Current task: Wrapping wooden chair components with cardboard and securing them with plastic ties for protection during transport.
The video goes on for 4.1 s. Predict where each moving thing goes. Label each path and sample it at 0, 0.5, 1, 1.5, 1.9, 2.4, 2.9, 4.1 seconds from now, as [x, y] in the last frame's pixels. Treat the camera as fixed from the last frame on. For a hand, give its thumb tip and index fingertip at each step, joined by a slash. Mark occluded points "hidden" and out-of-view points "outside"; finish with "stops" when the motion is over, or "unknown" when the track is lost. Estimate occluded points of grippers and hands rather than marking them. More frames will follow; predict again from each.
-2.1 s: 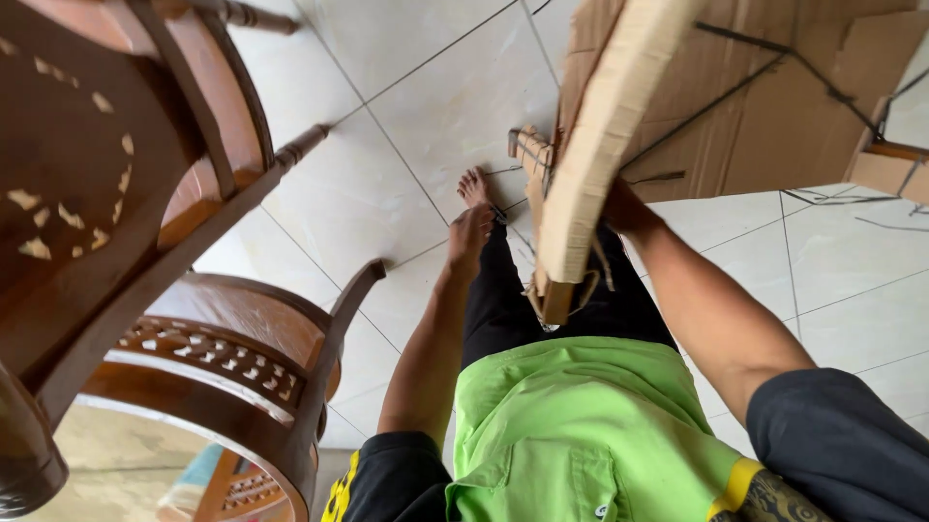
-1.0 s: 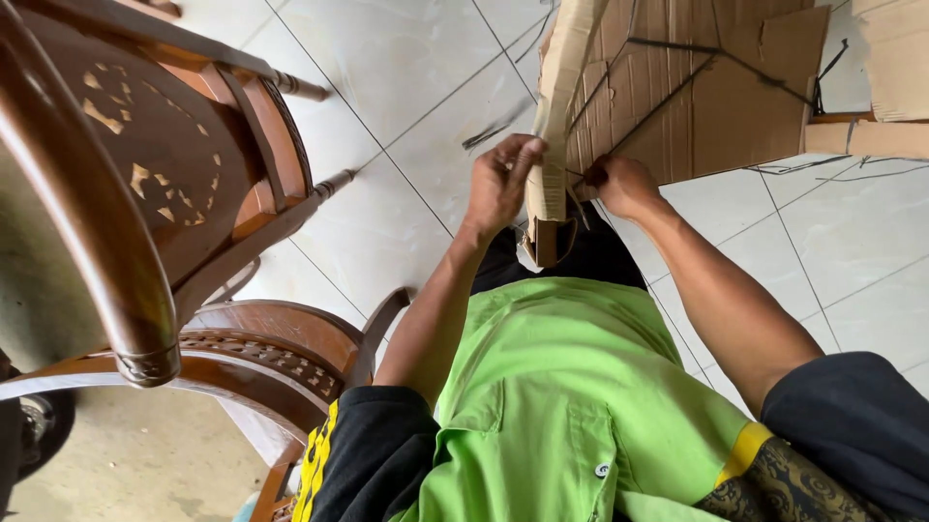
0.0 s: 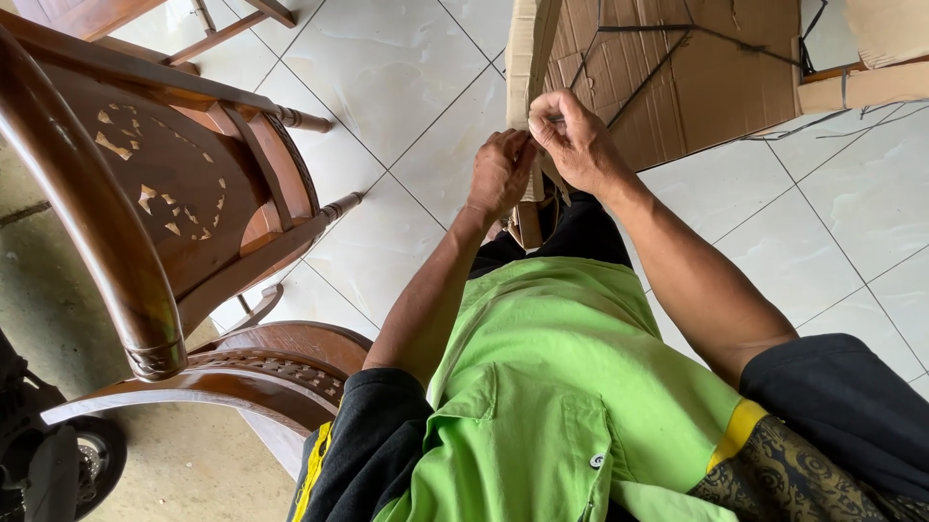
black plastic tie: [531, 133] [526, 145] [518, 148] [514, 150] [512, 155] [515, 157] [523, 156] [520, 144]
left hand: [534, 141]/[531, 159] [523, 131]/[521, 147] [510, 122]/[513, 136] [508, 116]/[516, 130] [503, 128]/[497, 119] [516, 170]/[512, 173] [507, 160]/[512, 172] [520, 140]/[513, 131]
right hand: [531, 125]/[535, 115] [527, 153]/[528, 121] [519, 153]/[519, 132] [523, 154]/[527, 153] [519, 162]/[526, 159] [525, 155]/[528, 156] [557, 148]/[566, 153] [525, 152]/[530, 135]

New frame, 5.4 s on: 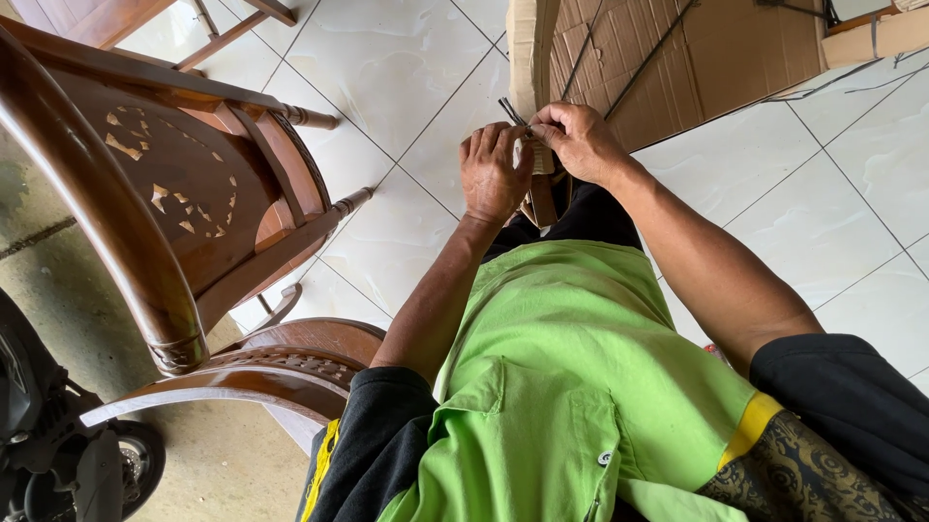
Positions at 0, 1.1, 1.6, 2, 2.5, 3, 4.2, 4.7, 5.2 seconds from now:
black plastic tie: [525, 129] [544, 136] stops
left hand: [526, 147]/[524, 135] [561, 187]/[525, 158] [539, 179]/[510, 160] [528, 169]/[493, 148] [540, 175]/[509, 160] [540, 183]/[523, 190] [792, 367]/[772, 363] [771, 394]/[748, 390] [745, 420]/[720, 416]
right hand: [532, 126]/[530, 129] [677, 224]/[679, 219] [743, 303]/[739, 295] [783, 343]/[779, 337] [771, 334]/[766, 327] [912, 216]/[899, 217] outside outside/[922, 273] [866, 347]/[853, 316]

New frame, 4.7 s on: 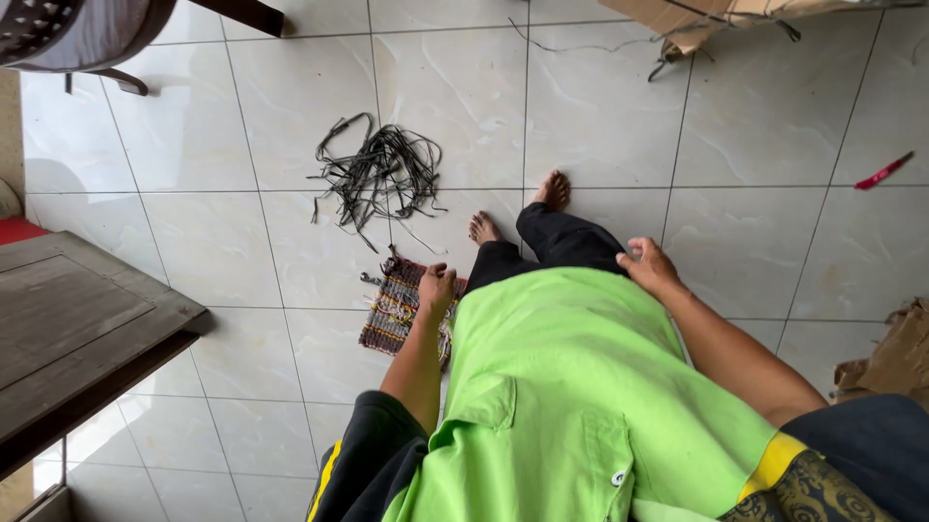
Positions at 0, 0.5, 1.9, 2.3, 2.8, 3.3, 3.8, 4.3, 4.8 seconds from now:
bundle of black plastic ties: [380, 174] [380, 174] [380, 174] [391, 176] [468, 174] [530, 69] outside outside outside
left hand: [456, 268]/[445, 263] [419, 278]/[407, 271] [389, 162]/[363, 136] [393, 167]/[395, 163] [468, 169]/[468, 168] [524, 34]/[531, 43] outside outside outside
right hand: [616, 255]/[630, 242] [548, 264]/[563, 245] [519, 213]/[536, 197] [518, 213]/[531, 201] [521, 237]/[533, 228] [552, 227]/[561, 222] [585, 208]/[590, 207] [597, 97]/[603, 100] outside

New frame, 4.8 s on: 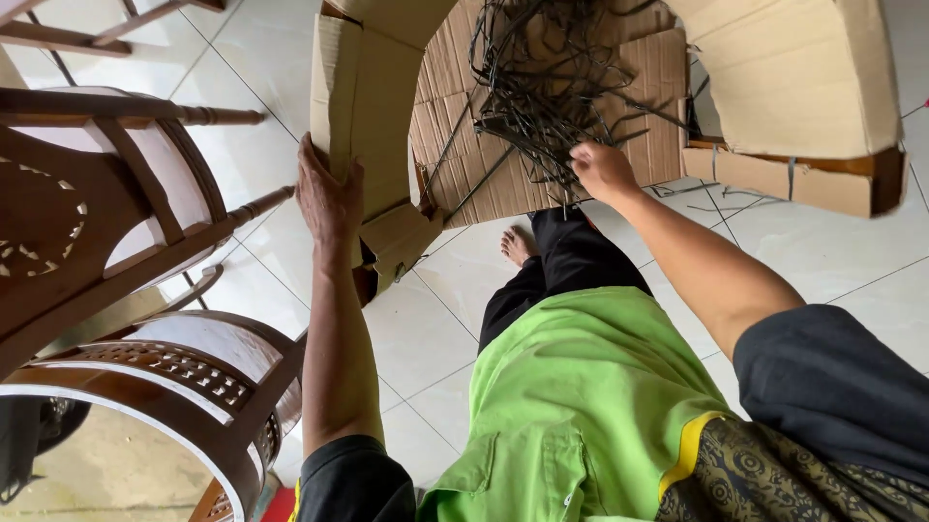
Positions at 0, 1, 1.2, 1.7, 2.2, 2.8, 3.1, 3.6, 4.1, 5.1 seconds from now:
black plastic tie: hidden [497, 86] [509, 46] [330, 194] [263, 177] [344, 180] [355, 172] [350, 178] [355, 180] [365, 163]
left hand: [356, 164]/[307, 135] [344, 145]/[320, 142] [337, 151]/[321, 147] [327, 201]/[259, 144] [203, 181]/[205, 191] [312, 166]/[318, 141] [311, 140]/[346, 141] [305, 122]/[329, 115] [306, 116]/[339, 112] [354, 149]/[338, 130]
right hand: [573, 165]/[572, 156] [506, 85]/[510, 91] [542, 59]/[530, 73] [346, 211]/[349, 210] [341, 201]/[351, 202] [377, 207]/[401, 217] [414, 221]/[427, 226] [434, 218]/[440, 220] [443, 197]/[444, 194] [421, 161]/[416, 140]

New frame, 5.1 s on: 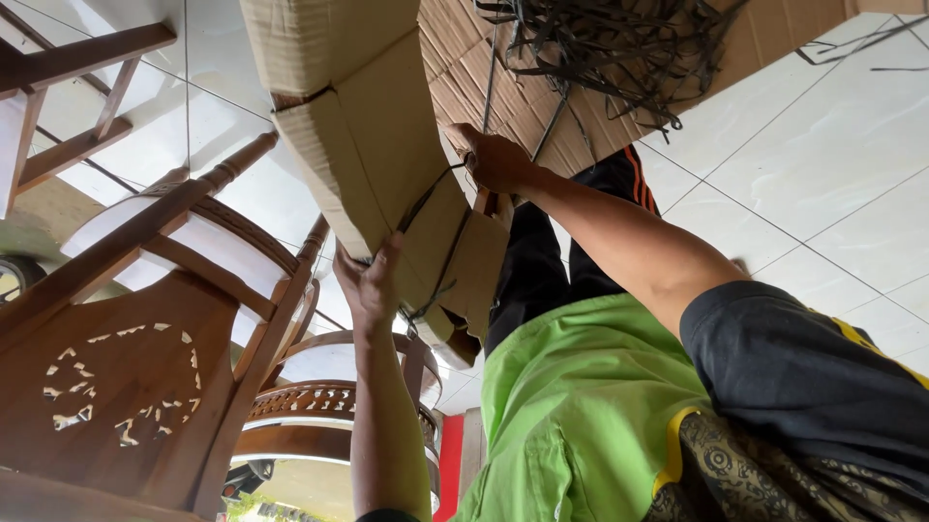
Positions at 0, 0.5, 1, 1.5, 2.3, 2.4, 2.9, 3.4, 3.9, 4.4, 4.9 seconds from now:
black plastic tie: [414, 210] [420, 210] [432, 227] [405, 264] [378, 292] [376, 291] [362, 284] [362, 288] [373, 289] [381, 290] [386, 268]
left hand: [401, 232]/[370, 202] [403, 227]/[372, 199] [382, 255]/[324, 218] [412, 266]/[395, 257] [392, 268]/[395, 255] [391, 277]/[398, 268] [374, 281]/[387, 288] [355, 266]/[357, 296] [334, 282]/[321, 255] [388, 301]/[370, 291] [362, 285]/[364, 288]
right hand: [471, 160]/[454, 132] [458, 154]/[462, 159] [492, 162]/[506, 167] [433, 269]/[452, 268] [378, 324]/[393, 319] [371, 311]/[390, 304] [372, 302]/[332, 273] [370, 305]/[351, 302] [379, 294]/[384, 286] [381, 287]/[391, 277] [406, 235]/[431, 259]

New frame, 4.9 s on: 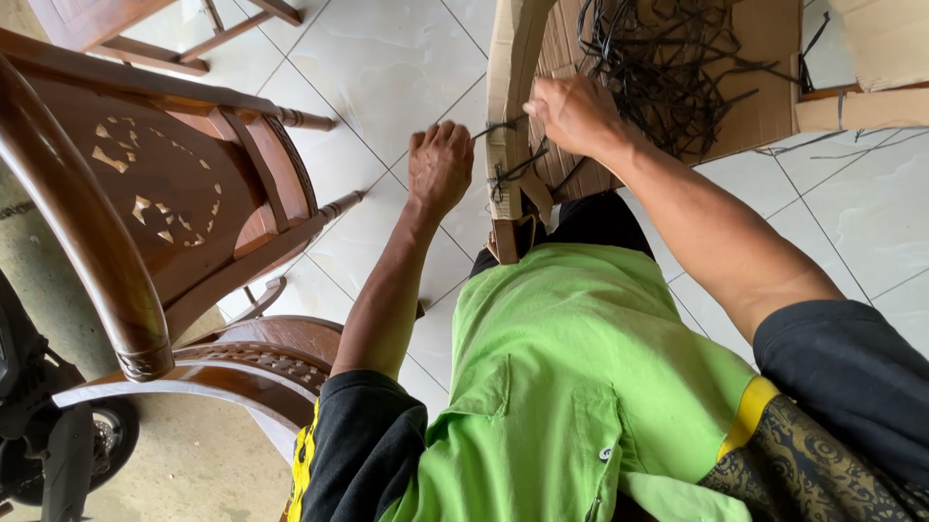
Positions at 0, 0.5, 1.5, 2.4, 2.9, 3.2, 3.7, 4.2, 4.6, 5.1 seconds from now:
left hand: [469, 139]/[466, 147] [468, 115]/[478, 133] [504, 111]/[505, 119] [490, 109]/[488, 113] [495, 129]/[469, 94] [491, 129]/[471, 91] [492, 135]/[494, 126] [486, 136]/[486, 140] [470, 152]/[454, 134] [457, 253]/[452, 251]
right hand: [530, 101]/[546, 120] [540, 116]/[556, 132] [522, 108]/[513, 104] [508, 117]/[499, 106] [500, 112]/[499, 111] [504, 124]/[499, 114] [503, 119]/[498, 128] [510, 115]/[517, 124] [567, 109]/[567, 112] [610, 97]/[610, 76]

